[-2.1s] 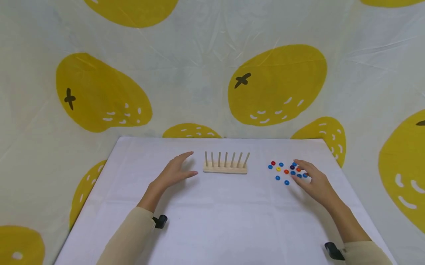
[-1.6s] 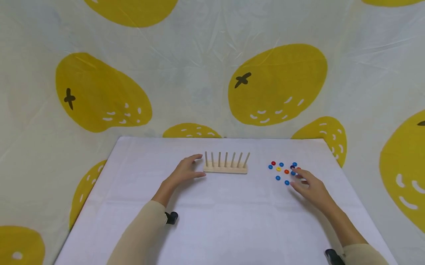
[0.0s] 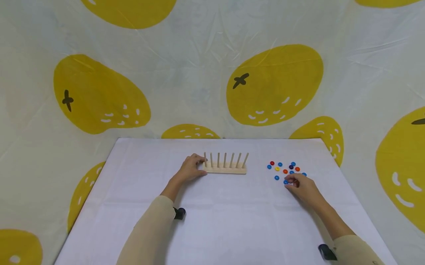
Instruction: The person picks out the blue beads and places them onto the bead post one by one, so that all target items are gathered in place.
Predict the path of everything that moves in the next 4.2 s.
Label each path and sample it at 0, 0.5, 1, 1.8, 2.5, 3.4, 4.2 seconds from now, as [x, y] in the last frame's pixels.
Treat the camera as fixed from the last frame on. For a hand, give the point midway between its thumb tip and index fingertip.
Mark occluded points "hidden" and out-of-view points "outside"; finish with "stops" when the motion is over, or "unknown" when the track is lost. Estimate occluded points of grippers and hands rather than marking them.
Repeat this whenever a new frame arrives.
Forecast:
blue bead: [286, 182] [286, 182] [281, 178] [255, 160] [230, 149] [209, 150] [204, 153]
right hand: [290, 184] [290, 184] [285, 181] [259, 161] [234, 152] [212, 152] [208, 155]

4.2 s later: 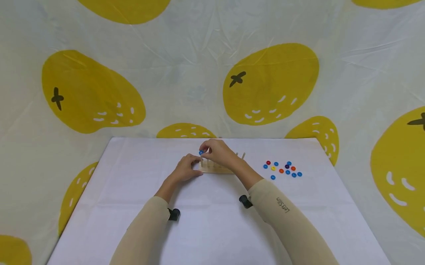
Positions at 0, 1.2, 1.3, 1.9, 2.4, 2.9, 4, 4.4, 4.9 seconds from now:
blue bead: [201, 152] [202, 166] stops
blue bead: [273, 177] [273, 177] [273, 177] [273, 177] [273, 177] [273, 177] [273, 177] [273, 176] [270, 167]
right hand: [204, 154] [207, 152] [209, 152] [231, 155] [260, 164] [277, 173] [277, 179] [277, 178] [274, 169]

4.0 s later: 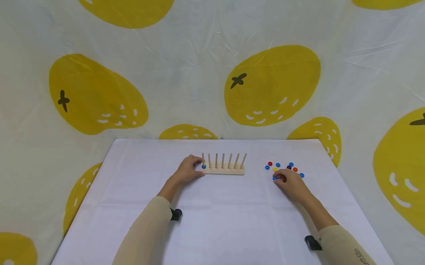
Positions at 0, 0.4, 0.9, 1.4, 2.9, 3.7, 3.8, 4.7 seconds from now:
blue bead: [275, 178] [275, 177] [272, 168] [259, 157] [207, 150] [203, 153] [203, 154] [204, 165]
right hand: [279, 180] [278, 179] [276, 169] [264, 158] [210, 152] [205, 154] [206, 155] [210, 152]

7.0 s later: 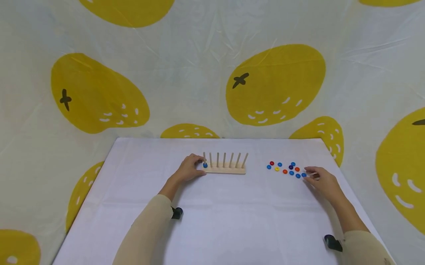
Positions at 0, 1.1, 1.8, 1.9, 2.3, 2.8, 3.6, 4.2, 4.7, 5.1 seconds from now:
blue bead: [303, 174] [304, 175] [301, 169] [298, 168] [284, 159] [262, 151] [227, 146] [209, 150] [204, 152] [204, 152]
right hand: [309, 174] [308, 177] [305, 170] [303, 169] [289, 161] [266, 154] [230, 148] [211, 151] [207, 152] [206, 153]

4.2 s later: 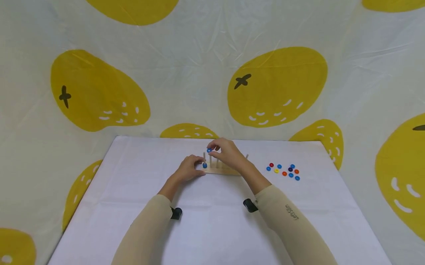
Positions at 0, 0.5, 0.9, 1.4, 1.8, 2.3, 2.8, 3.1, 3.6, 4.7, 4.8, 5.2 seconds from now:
blue bead: [209, 150] [205, 152] [204, 153] [204, 153] [204, 153] [205, 163] stops
right hand: [212, 152] [207, 152] [207, 154] [207, 154] [207, 154] [207, 153] [214, 153] [230, 154] [259, 153] [302, 175] [302, 176] [302, 179]

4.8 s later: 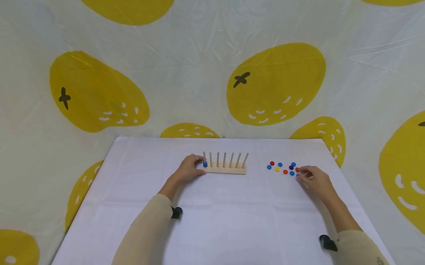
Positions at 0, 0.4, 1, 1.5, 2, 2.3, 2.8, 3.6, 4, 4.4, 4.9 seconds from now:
blue bead: [298, 176] [298, 175] [298, 176] [298, 175] [295, 173] [287, 169] [270, 167] [239, 151] [226, 151] [214, 151] [206, 150]
right hand: [303, 174] [303, 177] [303, 178] [303, 178] [299, 174] [292, 171] [276, 168] [243, 153] [229, 152] [218, 153] [209, 151]

